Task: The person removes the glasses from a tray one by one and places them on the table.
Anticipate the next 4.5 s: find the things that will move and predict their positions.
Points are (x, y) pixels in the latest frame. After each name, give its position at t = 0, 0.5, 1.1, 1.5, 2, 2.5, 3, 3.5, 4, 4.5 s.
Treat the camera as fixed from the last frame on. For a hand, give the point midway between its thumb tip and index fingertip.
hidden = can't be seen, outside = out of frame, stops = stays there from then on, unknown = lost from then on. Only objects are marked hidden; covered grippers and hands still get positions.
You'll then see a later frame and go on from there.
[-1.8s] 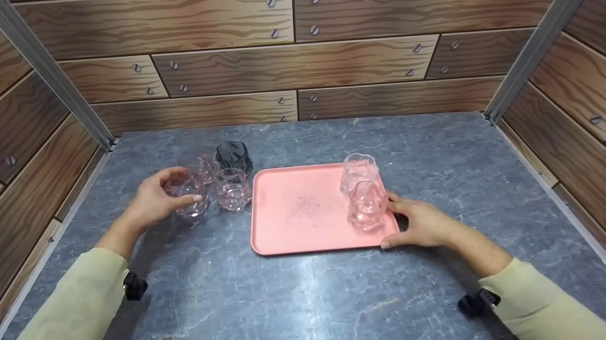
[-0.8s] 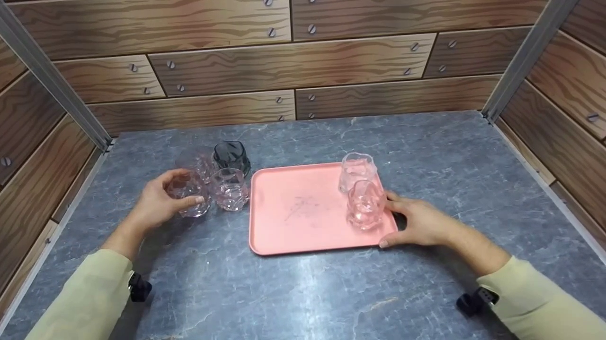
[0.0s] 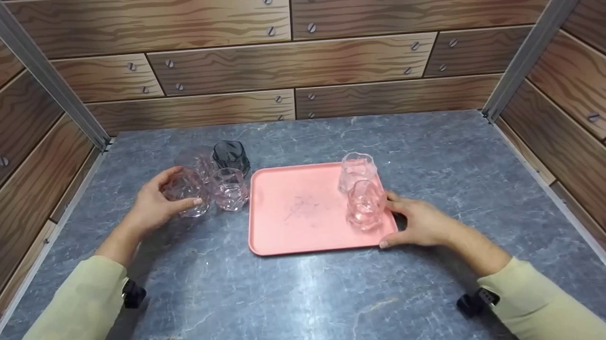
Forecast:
pink faceted glass: (365, 205) (365, 205) (365, 205) (365, 205) (365, 205) (365, 204) (365, 203) (365, 204) (349, 201) (302, 193)
left hand: (203, 187) (209, 173) (311, 176) (362, 195) (370, 198) (379, 201) (380, 201) (379, 202) (365, 197) (319, 189)

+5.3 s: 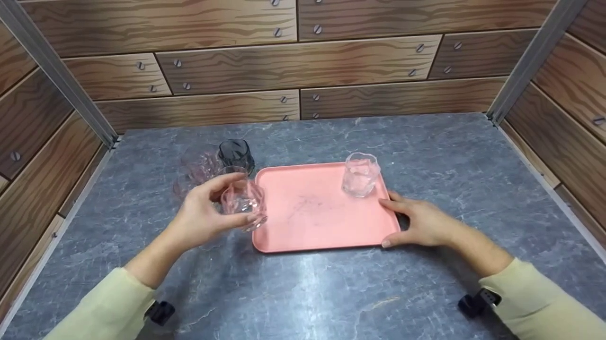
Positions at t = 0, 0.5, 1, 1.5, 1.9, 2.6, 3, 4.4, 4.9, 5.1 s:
pink faceted glass: (243, 204) (231, 212) (227, 221) (228, 220) (228, 219) (232, 222) stops
left hand: (261, 201) (247, 210) (244, 214) (244, 214) (243, 215) (231, 208) (260, 182) (375, 167) stops

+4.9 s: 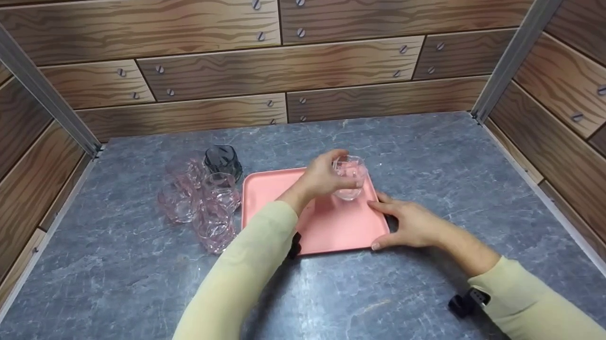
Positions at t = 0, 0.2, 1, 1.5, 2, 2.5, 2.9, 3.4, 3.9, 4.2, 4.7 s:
clear faceted glass: (348, 178) (349, 178) (339, 172) (324, 169) (305, 170) (267, 174) (228, 180) (189, 194) (161, 210) (158, 220) (167, 233)
left hand: (362, 172) (363, 173) (352, 167) (339, 163) (320, 163) (285, 168) (245, 173) (206, 185) (176, 201) (173, 211) (181, 224)

